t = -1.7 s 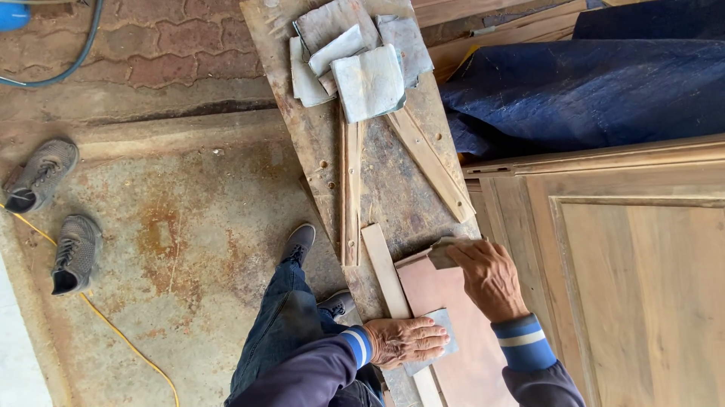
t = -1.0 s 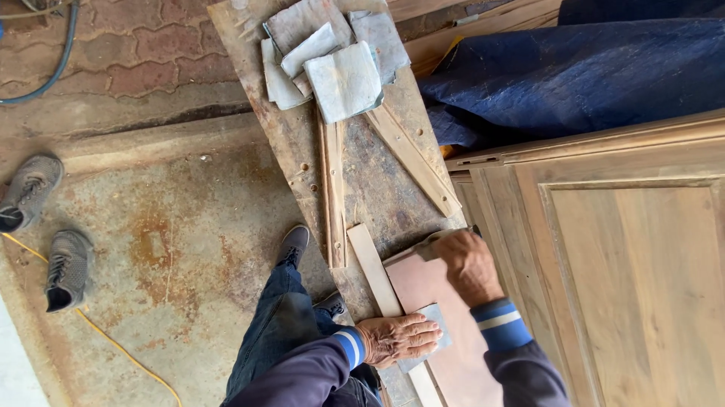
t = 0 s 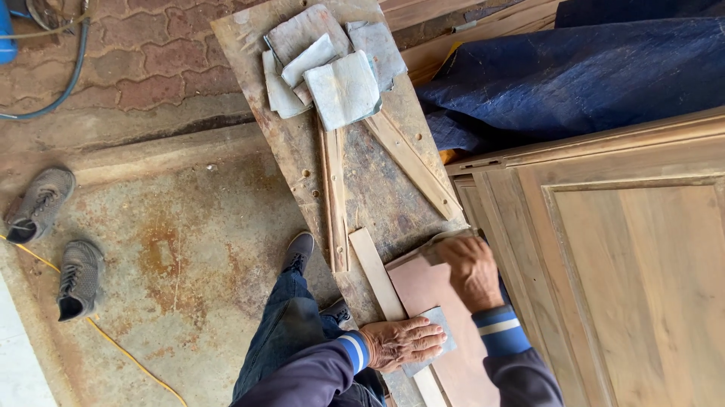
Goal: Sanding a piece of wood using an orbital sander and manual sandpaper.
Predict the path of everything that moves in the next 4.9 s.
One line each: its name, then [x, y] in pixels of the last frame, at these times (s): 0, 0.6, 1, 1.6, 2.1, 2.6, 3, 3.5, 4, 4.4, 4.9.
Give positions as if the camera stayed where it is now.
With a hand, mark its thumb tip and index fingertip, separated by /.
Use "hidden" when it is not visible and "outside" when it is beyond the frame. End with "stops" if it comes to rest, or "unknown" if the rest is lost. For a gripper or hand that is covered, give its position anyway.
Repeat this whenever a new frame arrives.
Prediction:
small worn beige sandpaper piece: [437, 250] [399, 268] [445, 263] [456, 269] [403, 288] [409, 288] [407, 274] [419, 285] [413, 298] [424, 340] [432, 360]
folded blue-gray sandpaper sheet: [428, 339] [411, 352] [418, 347] [399, 248] [420, 232] [422, 231] [416, 234] [438, 254] [435, 257] [440, 249] [442, 248]
left hand: [405, 360]/[441, 347] [404, 361]/[429, 349] [402, 365]/[430, 359] [394, 259]/[404, 246] [414, 241]/[423, 221] [418, 239]/[425, 231] [414, 243]/[421, 229] [437, 263]/[443, 245] [435, 267]/[441, 249] [440, 260]/[446, 234] [443, 259]/[447, 232]
right hand: [458, 254]/[441, 248] [418, 279]/[398, 268] [454, 277]/[445, 258] [449, 284]/[463, 264] [399, 305]/[408, 279] [406, 306]/[413, 279] [394, 294]/[408, 269] [405, 299]/[426, 279] [405, 312]/[420, 292] [413, 356]/[431, 334] [415, 366]/[436, 349]

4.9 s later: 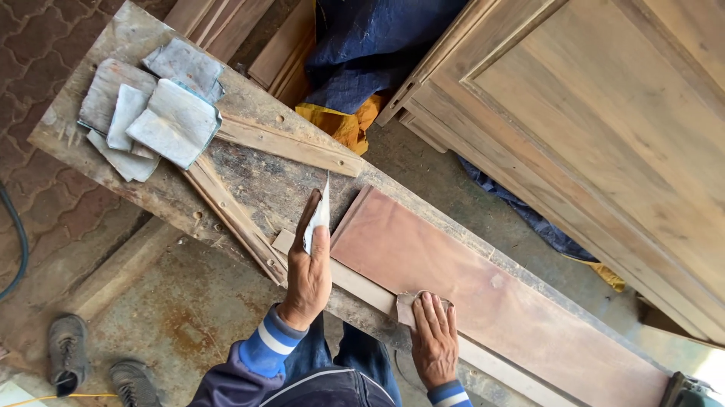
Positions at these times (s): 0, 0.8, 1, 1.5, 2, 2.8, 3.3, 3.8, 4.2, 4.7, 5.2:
small worn beige sandpaper piece: [417, 308] [368, 246] [392, 251] [370, 251] [368, 239] [460, 243] [559, 334] [563, 340] [566, 337] [566, 339] [560, 334]
folded blue-gray sandpaper sheet: [318, 217] [310, 222] [321, 220] [350, 219] [359, 218] [361, 236] [445, 249] [368, 243] [363, 255] [382, 269] [449, 299]
left hand: [320, 229]/[319, 198] [313, 236]/[310, 204] [322, 237]/[319, 199] [349, 236]/[349, 198] [352, 242]/[353, 202] [351, 263]/[369, 221] [469, 274]/[468, 245] [405, 251]/[386, 229] [402, 259]/[380, 237] [420, 275]/[396, 251] [460, 313]/[466, 291]
right hand: [407, 321]/[413, 297] [365, 261]/[372, 238] [395, 265]/[399, 241] [363, 268]/[369, 243] [353, 256]/[362, 232] [458, 258]/[466, 236] [551, 339]/[559, 334] [552, 347]/[567, 337] [556, 341]/[573, 336] [558, 344]/[572, 337] [542, 336]/[560, 327]

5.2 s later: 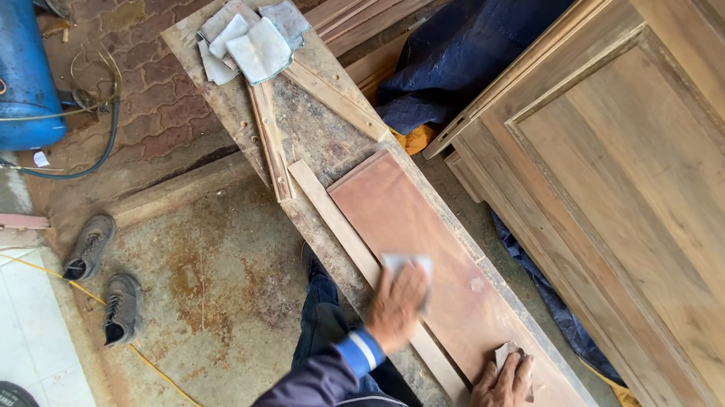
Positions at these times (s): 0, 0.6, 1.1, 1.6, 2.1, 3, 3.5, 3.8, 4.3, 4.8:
small worn beige sandpaper piece: [512, 362] [509, 359] [509, 362] [507, 359] [508, 358] [382, 223] [393, 235] [349, 150] [351, 179] [370, 191]
folded blue-gray sandpaper sheet: [407, 276] [387, 266] [397, 274] [432, 299] [413, 250] [321, 183] [313, 174] stops
left hand: [413, 296]/[424, 271] [388, 290]/[408, 266] [397, 294]/[416, 272] [429, 322]/[446, 291] [429, 278]/[431, 246] [345, 205]/[329, 177] [332, 195]/[317, 170] stops
right hand: [493, 360]/[514, 355] [489, 359]/[512, 349] [490, 361]/[510, 350] [488, 362]/[509, 351] [488, 360]/[509, 350] [372, 238]/[380, 213] [388, 248]/[386, 220] [339, 177]/[344, 149] [342, 199]/[347, 168] [366, 207]/[367, 179]

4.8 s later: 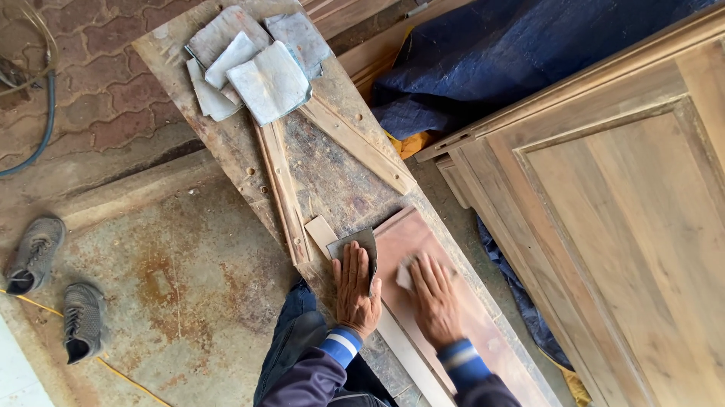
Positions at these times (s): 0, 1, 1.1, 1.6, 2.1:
small worn beige sandpaper piece: [417, 272] [448, 279] [436, 266] [452, 280] [469, 316]
folded blue-gray sandpaper sheet: [355, 251] [356, 248] [355, 248] [358, 247] [373, 251]
left hand: [376, 276]/[361, 248] [379, 275]/[364, 247] [379, 276]/[365, 246] [381, 277]/[368, 248] [392, 281]/[386, 246]
right hand: [411, 288]/[415, 261] [444, 294]/[444, 268] [430, 279]/[435, 254] [443, 295]/[451, 271] [455, 324]/[476, 305]

